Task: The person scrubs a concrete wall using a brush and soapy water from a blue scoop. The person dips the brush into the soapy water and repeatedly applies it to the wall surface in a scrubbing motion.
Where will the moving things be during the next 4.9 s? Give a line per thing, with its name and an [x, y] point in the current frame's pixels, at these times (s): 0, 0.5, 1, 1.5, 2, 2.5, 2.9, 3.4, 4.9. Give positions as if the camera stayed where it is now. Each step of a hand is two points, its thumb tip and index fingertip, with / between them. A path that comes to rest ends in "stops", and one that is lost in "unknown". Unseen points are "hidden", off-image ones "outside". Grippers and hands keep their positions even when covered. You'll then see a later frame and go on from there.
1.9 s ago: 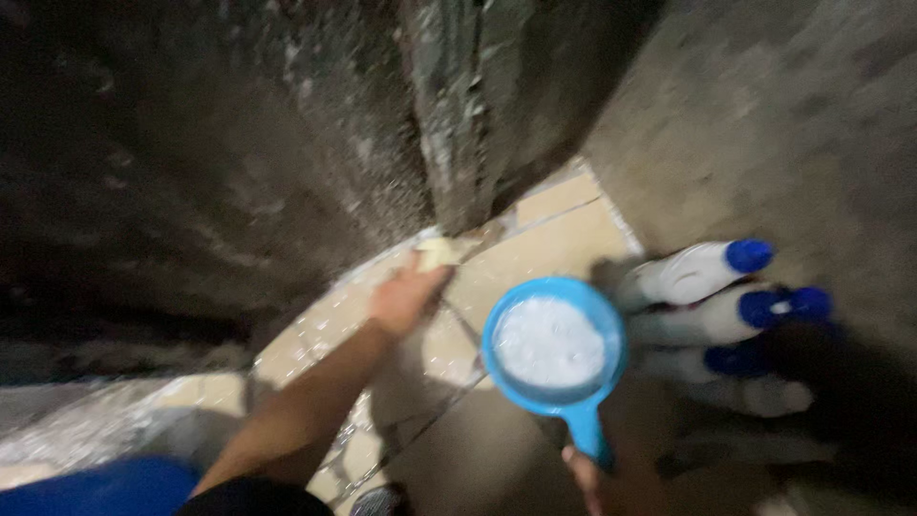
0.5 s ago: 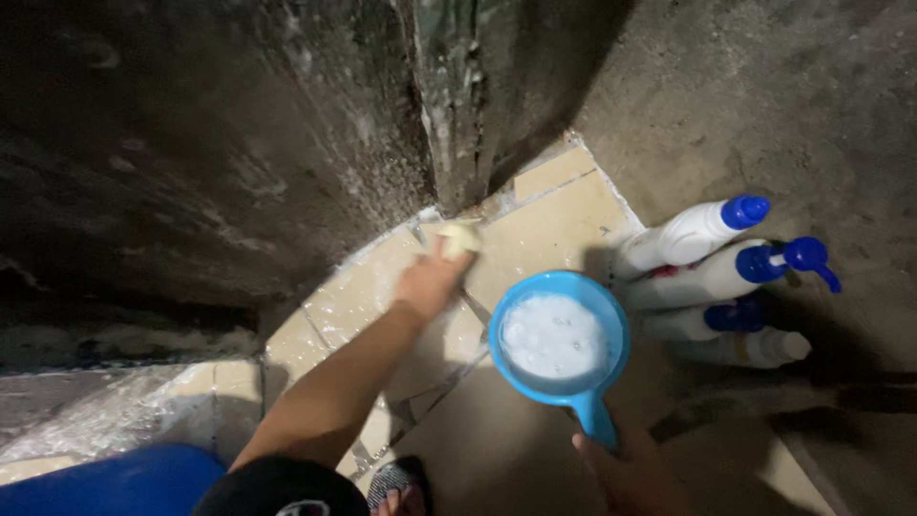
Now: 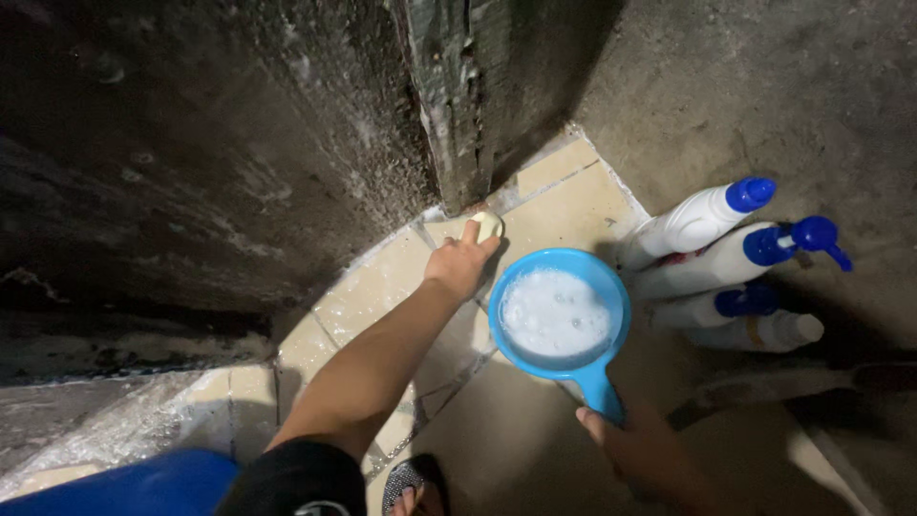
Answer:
cream scrub brush with red bristles: [481, 234] [530, 200] [547, 141] [584, 136] [616, 200] [603, 311] [575, 138] [575, 132] [392, 249]
blue plastic scoop: [557, 315] [578, 309] [596, 304] [624, 322] [608, 306] [593, 304] [596, 301] [590, 306] [538, 308]
left hand: [476, 273]/[490, 248] [520, 231]/[540, 209] [550, 190]/[572, 157] [578, 178]/[595, 148] [612, 219]/[629, 184] [569, 322]/[617, 311] [576, 187]/[579, 140] [568, 188]/[585, 149] [388, 296]/[400, 257]
right hand: [582, 412]/[593, 399] [601, 407]/[602, 386] [615, 408]/[622, 393] [612, 399]/[617, 383] [613, 405]/[617, 388] [597, 399]/[601, 388] [608, 400]/[609, 381] [609, 401]/[611, 385] [559, 409]/[560, 398]

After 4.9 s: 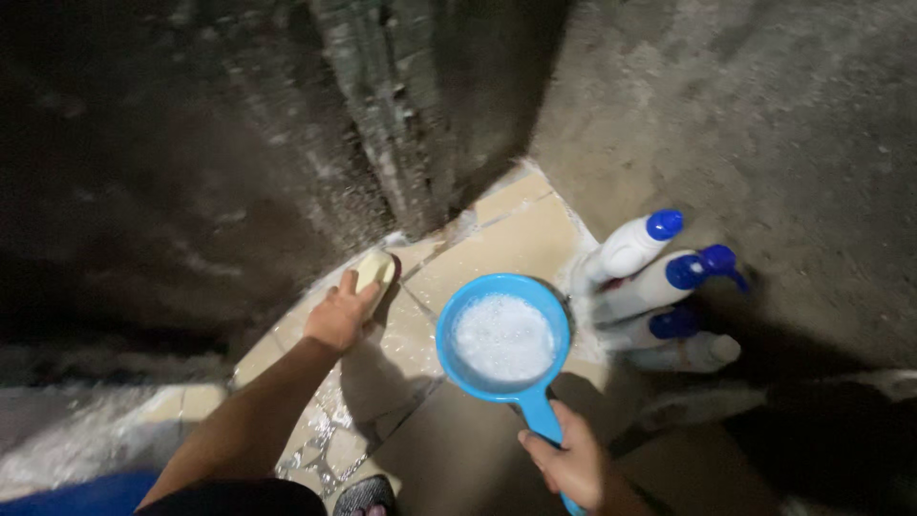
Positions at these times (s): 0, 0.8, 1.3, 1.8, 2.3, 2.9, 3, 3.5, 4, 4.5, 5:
cream scrub brush with red bristles: [371, 280] [355, 291] stops
blue plastic scoop: [503, 338] [441, 344] [486, 335] stops
white bottle with blue cap: [628, 249] [628, 249] [628, 249] [680, 248] [573, 184] [568, 107] [570, 86] [557, 94] stops
large white bottle with blue pump: [648, 290] [648, 290] [648, 290] [648, 290] [691, 276] [675, 260] [666, 240] [585, 135] [572, 145] stops
small white bottle with blue pump: [639, 333] [639, 333] [639, 333] [639, 333] [639, 333] [639, 333] [639, 333] [639, 333] [686, 322] [647, 300] [504, 173]
small white bottle with orange label: [688, 354] [688, 354] [688, 354] [688, 354] [688, 354] [688, 354] [688, 354] [688, 354] [688, 354] [717, 342] [568, 219]
left hand: [367, 324]/[380, 287] [399, 304]/[404, 270] [513, 307]/[523, 280] [696, 258]/[721, 214] [580, 154]/[593, 121] [580, 86]/[601, 45] [594, 112]/[621, 67] [577, 158]/[589, 124] [703, 303]/[741, 278] [654, 287]/[670, 275] [512, 158]/[526, 149]
right hand: [524, 436]/[526, 425] [474, 434]/[474, 413] [514, 428]/[520, 417] [544, 401]/[559, 375] [754, 270]/[786, 222] [728, 230]/[742, 208] [712, 195]/[726, 166] [610, 92]/[628, 62] [751, 178]/[747, 165] [744, 345]/[752, 323] [593, 211]/[598, 194]

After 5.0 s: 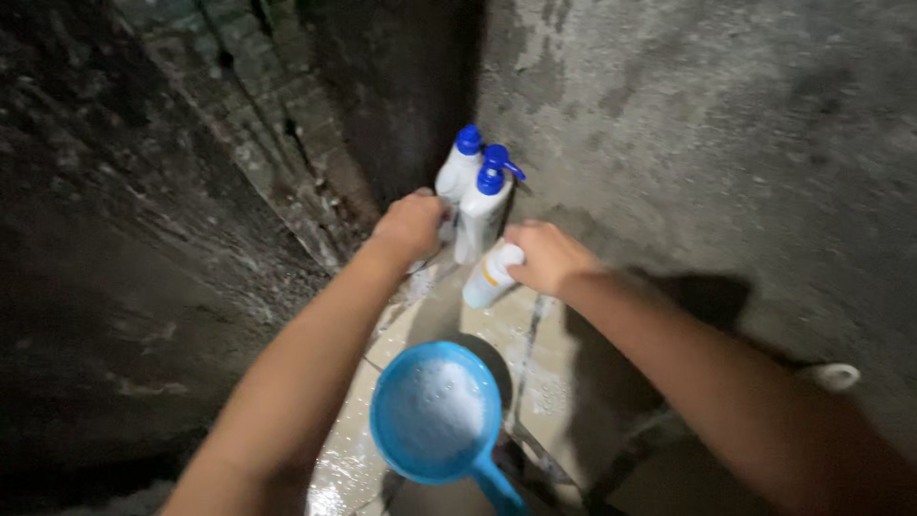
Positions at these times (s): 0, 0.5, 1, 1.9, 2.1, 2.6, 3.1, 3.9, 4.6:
cream scrub brush with red bristles: [290, 390] [290, 390] [290, 390] [290, 390] [290, 390] [290, 390] [271, 400] [563, 379] hidden
blue plastic scoop: [436, 414] [436, 414] [436, 414] [436, 414] [436, 414] [436, 414] [436, 414] [522, 370] outside
small white bottle with orange label: [491, 277] [449, 254] [447, 246] stops
long-handled white and red brush: [688, 416] [688, 416] [688, 416] [541, 254] [519, 229] [523, 207] [539, 207] stops
left hand: [430, 228]/[442, 217] [439, 205]/[439, 185] [562, 303]/[572, 272] [459, 315]/[461, 286] [431, 323]/[434, 294] [419, 321]/[420, 294] [292, 410]/[261, 369] [515, 378]/[564, 333] unknown
right hand: [510, 268]/[512, 251] [455, 226]/[456, 201] [651, 383]/[636, 346] [560, 253]/[563, 254] [532, 226]/[535, 222] [531, 197]/[531, 194] [459, 420]/[479, 382] [596, 497]/[596, 476] outside

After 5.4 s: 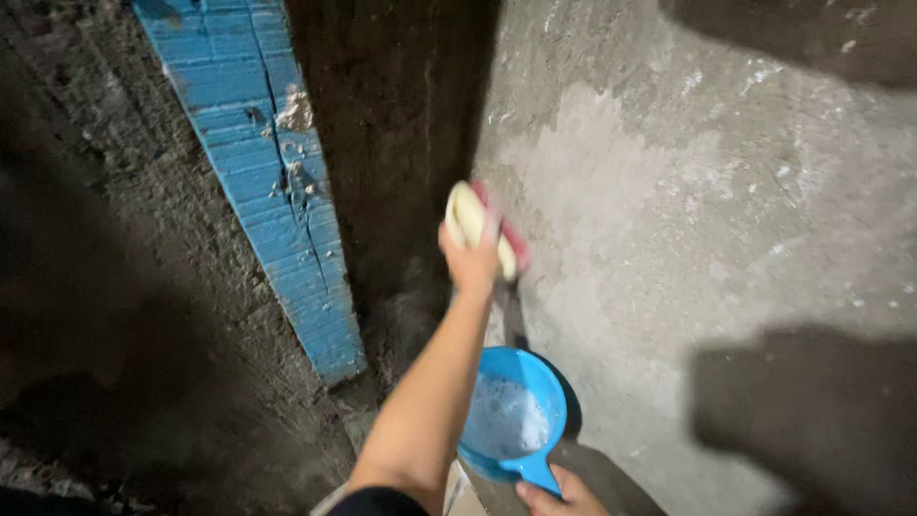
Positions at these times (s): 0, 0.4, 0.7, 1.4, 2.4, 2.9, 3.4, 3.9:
cream scrub brush with red bristles: [484, 232] [474, 244] [469, 233] [544, 293] [578, 217] [548, 408] [579, 278] [639, 295]
blue plastic scoop: [503, 413] [504, 396] [496, 400] [513, 404] [532, 411] [530, 417] [544, 421] [545, 437]
left hand: [497, 218]/[453, 214] [487, 235]/[449, 230] [484, 229]/[446, 227] [541, 336]/[525, 268] [593, 263]/[542, 210] [538, 450]/[529, 377] [598, 299]/[560, 248] [656, 308]/[613, 254]
right hand: [525, 490]/[521, 483] [510, 480]/[514, 479] [501, 486]/[507, 488] [517, 481]/[523, 488] [531, 494]/[537, 499] [540, 501]/[549, 507] [549, 505]/[559, 513] outside

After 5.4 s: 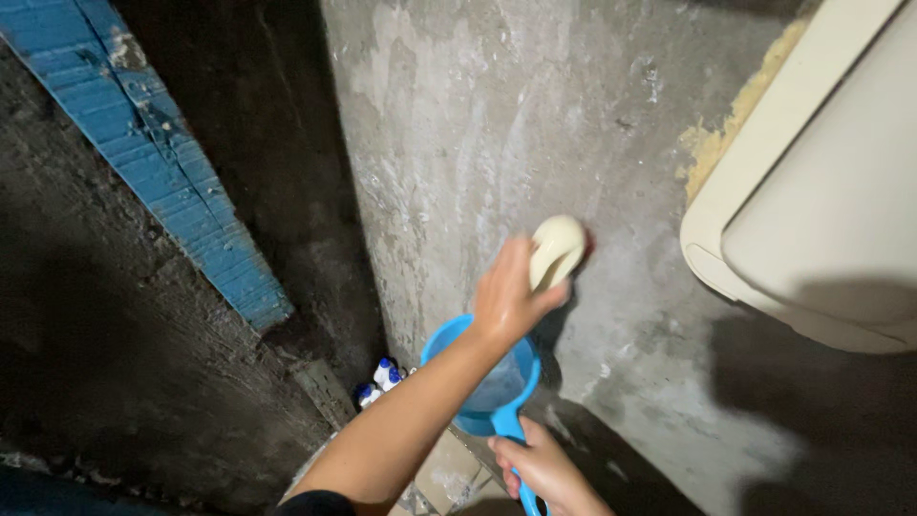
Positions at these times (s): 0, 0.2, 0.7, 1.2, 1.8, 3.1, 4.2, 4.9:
cream scrub brush with red bristles: [556, 255] [657, 227] [566, 236] [442, 244] [362, 263] [407, 323] [429, 273] [425, 280]
blue plastic scoop: [481, 374] [473, 365] [476, 371] [452, 374] [439, 380] [410, 345] [456, 370] [461, 365]
left hand: [570, 279]/[541, 241] [639, 282]/[608, 233] [553, 269]/[516, 228] [452, 265]/[421, 242] [372, 242]/[345, 247] [415, 349]/[393, 315] [434, 251]/[411, 262] [427, 260]/[408, 274]
right hand: [493, 444]/[502, 446] [494, 443]/[499, 446] [490, 447]/[494, 445] [439, 421]/[439, 416] [428, 432]/[428, 425] [423, 411]/[429, 409] [464, 438]/[468, 435] [467, 433]/[469, 428]

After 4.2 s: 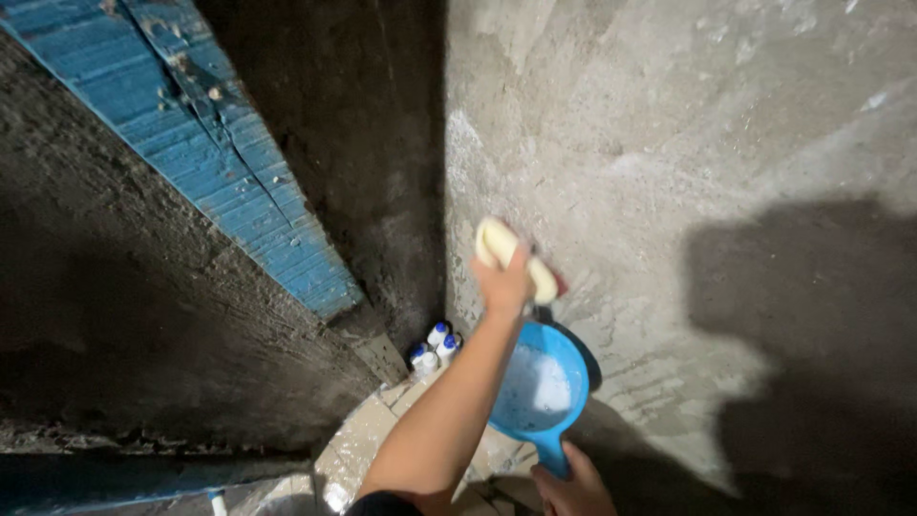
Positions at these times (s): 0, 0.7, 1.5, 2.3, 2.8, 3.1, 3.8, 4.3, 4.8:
cream scrub brush with red bristles: [517, 262] [512, 272] [518, 388] [647, 299] [728, 364] [820, 355] [650, 364] [544, 397] [546, 299]
blue plastic scoop: [530, 381] [538, 377] [501, 392] [554, 431] [550, 436] [546, 434] [568, 410] [536, 411] [545, 412]
left hand: [529, 237]/[495, 242] [519, 250]/[489, 258] [527, 427]/[499, 368] [678, 330]/[607, 292] [758, 405]/[691, 349] [801, 409]/[774, 358] [635, 396]/[643, 347] [555, 415]/[524, 355] [573, 285]/[513, 264]
right hand: [533, 468]/[537, 462] [539, 465]/[539, 454] [518, 492]/[518, 485] outside/[558, 508] outside/[554, 515] outside/[558, 514] [589, 509]/[591, 500] [555, 508]/[553, 497] [563, 509]/[564, 502]

